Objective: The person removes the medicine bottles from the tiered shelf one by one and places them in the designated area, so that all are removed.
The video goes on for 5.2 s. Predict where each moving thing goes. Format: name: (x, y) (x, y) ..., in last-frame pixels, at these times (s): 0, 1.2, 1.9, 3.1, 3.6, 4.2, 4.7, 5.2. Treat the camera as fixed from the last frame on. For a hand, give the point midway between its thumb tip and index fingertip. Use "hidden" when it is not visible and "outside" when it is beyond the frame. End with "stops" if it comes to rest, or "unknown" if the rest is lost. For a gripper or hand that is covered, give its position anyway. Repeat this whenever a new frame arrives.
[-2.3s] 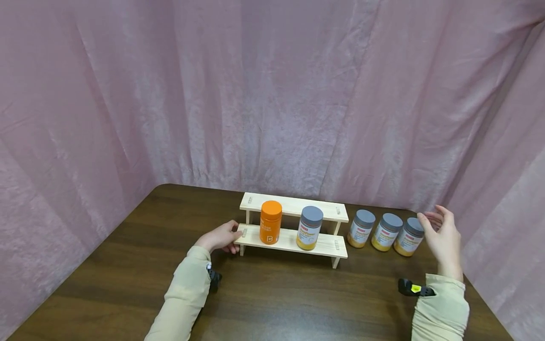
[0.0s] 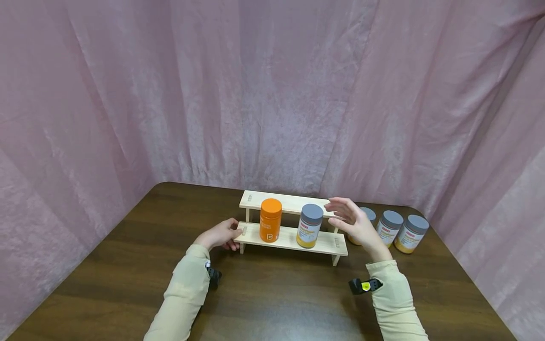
gray-lidded bottle with white and yellow label: (309, 225) (310, 226) (310, 225) (336, 223) (358, 222) (368, 229) (366, 236) (365, 244)
right hand: (327, 209) (307, 217) (308, 216) (337, 213) (358, 213) (367, 221) (365, 228) (363, 235)

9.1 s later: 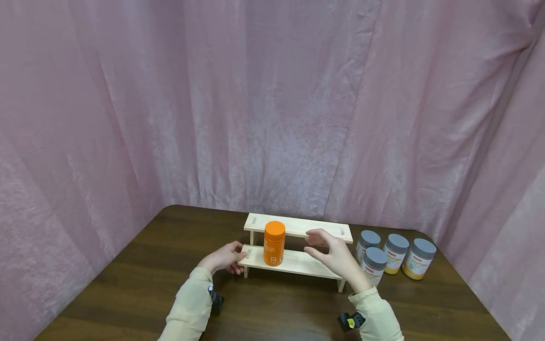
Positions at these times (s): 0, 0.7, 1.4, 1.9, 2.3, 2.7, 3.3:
right hand: (303, 240) (280, 240) (273, 236) (276, 235) (274, 237) (271, 238) (272, 245)

